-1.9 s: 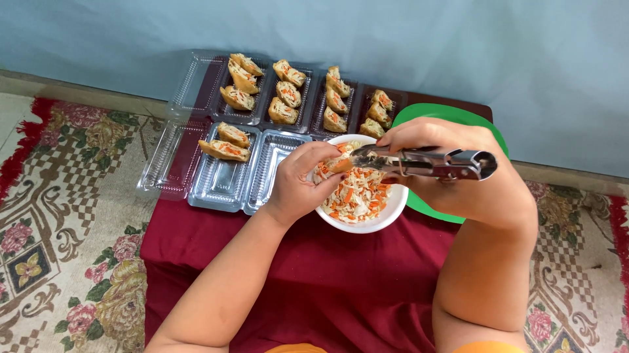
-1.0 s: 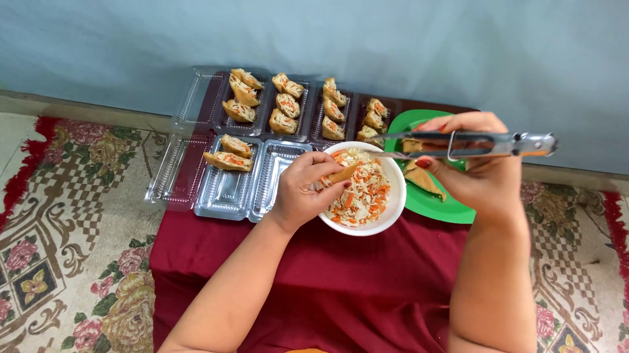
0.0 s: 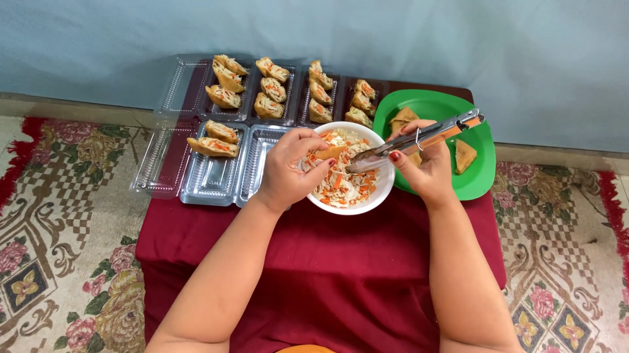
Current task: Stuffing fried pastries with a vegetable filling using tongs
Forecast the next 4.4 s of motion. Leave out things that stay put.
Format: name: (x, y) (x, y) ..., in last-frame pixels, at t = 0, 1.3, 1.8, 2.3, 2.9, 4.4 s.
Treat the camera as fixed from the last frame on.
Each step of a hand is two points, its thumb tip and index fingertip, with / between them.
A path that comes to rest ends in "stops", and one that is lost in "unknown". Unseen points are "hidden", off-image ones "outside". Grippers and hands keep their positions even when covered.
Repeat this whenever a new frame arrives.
metal tongs: (418, 140) (418, 143) (460, 145) (441, 149) (429, 150) (452, 145)
left hand: (333, 159)/(328, 148) (330, 156)/(325, 129) (332, 163)/(326, 134) (335, 164)/(332, 138) (334, 164)/(329, 135) (333, 162)/(326, 152)
right hand: (390, 152)/(407, 132) (377, 158)/(397, 135) (412, 150)/(444, 133) (396, 160)/(426, 134) (387, 159)/(414, 134) (411, 152)/(439, 129)

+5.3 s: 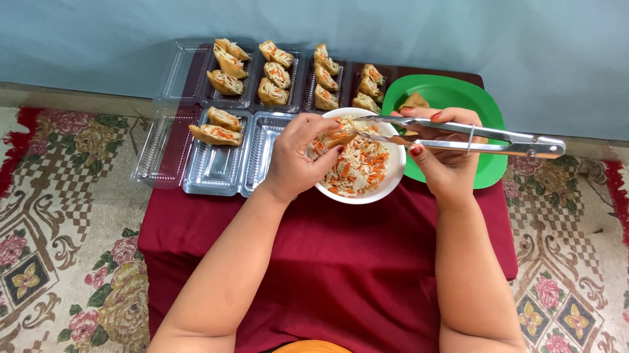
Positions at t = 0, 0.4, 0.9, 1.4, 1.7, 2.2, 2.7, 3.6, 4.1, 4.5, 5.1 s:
metal tongs: (458, 137) (472, 129) (437, 140) (477, 134) (451, 142) (469, 133) (474, 133) (472, 134) (470, 133) (470, 131) (436, 133)
left hand: (340, 147)/(339, 127) (340, 144)/(342, 132) (337, 145)/(338, 112) (339, 148)/(337, 116) (341, 151)/(341, 120) (340, 149)/(335, 131) (340, 147)/(339, 123) (339, 148)/(336, 130) (340, 147)/(328, 138) (338, 146)/(334, 122) (335, 143)/(332, 130)
right hand: (412, 144)/(439, 118) (427, 136)/(456, 113) (395, 157)/(408, 133) (427, 144)/(455, 123) (405, 149)/(432, 128) (423, 144)/(453, 117) (427, 143)/(456, 116) (427, 144)/(453, 118) (427, 145)/(452, 118) (427, 142)/(451, 116) (393, 146)/(415, 119)

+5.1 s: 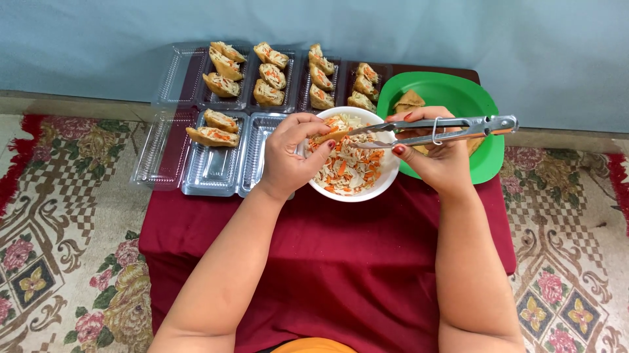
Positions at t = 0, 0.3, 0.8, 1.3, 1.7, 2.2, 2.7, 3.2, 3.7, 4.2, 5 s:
metal tongs: (432, 131) (430, 122) (427, 132) (424, 131) (460, 127) (444, 133) (424, 119) (415, 136) stops
fried pastry with vegetable filling: (329, 132) (326, 132) (327, 131) (325, 133) (330, 136) (329, 139) (329, 133) (326, 135) (244, 164) (227, 149) (230, 143)
left hand: (332, 143)/(329, 130) (332, 141)/(324, 117) (331, 141)/(327, 121) (331, 141)/(327, 120) (333, 148)/(330, 121) (334, 149)/(331, 121) (334, 146)/(331, 127) (331, 153)/(322, 122) (241, 181)/(240, 152) (221, 163)/(219, 141) (222, 153)/(234, 134)
right hand: (391, 145)/(411, 118) (396, 135)/(417, 111) (391, 144)/(413, 120) (389, 146)/(406, 125) (427, 133)/(455, 116) (412, 141)/(439, 117) (398, 128)/(419, 109) (406, 138)/(411, 125) (410, 140)/(419, 127) stops

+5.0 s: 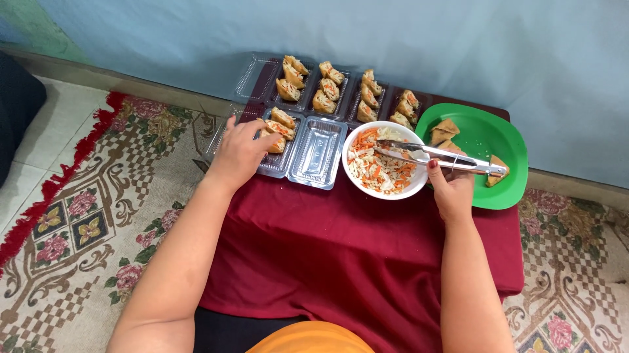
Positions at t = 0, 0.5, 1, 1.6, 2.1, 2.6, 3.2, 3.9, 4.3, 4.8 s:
metal tongs: (440, 159) (440, 159) (440, 159) (439, 157) (441, 160) (482, 167) (443, 135) (455, 125) (431, 142) (458, 139)
left hand: (264, 151)/(278, 136) (268, 146)/(273, 142) (262, 153)/(274, 135) (262, 147)/(267, 135) (286, 148)/(288, 146) (350, 167)/(348, 125) (344, 151)/(355, 131) (397, 234)/(411, 233) (399, 249)/(414, 245) (399, 248)/(403, 245)
right hand: (432, 161)/(441, 154) (432, 161)/(442, 155) (431, 160)/(440, 153) (430, 161)/(440, 154) (431, 161)/(445, 146) (464, 169)/(480, 155) (424, 140)/(440, 130) (432, 143)/(441, 120) (418, 158)/(422, 144) (446, 162)/(449, 131)

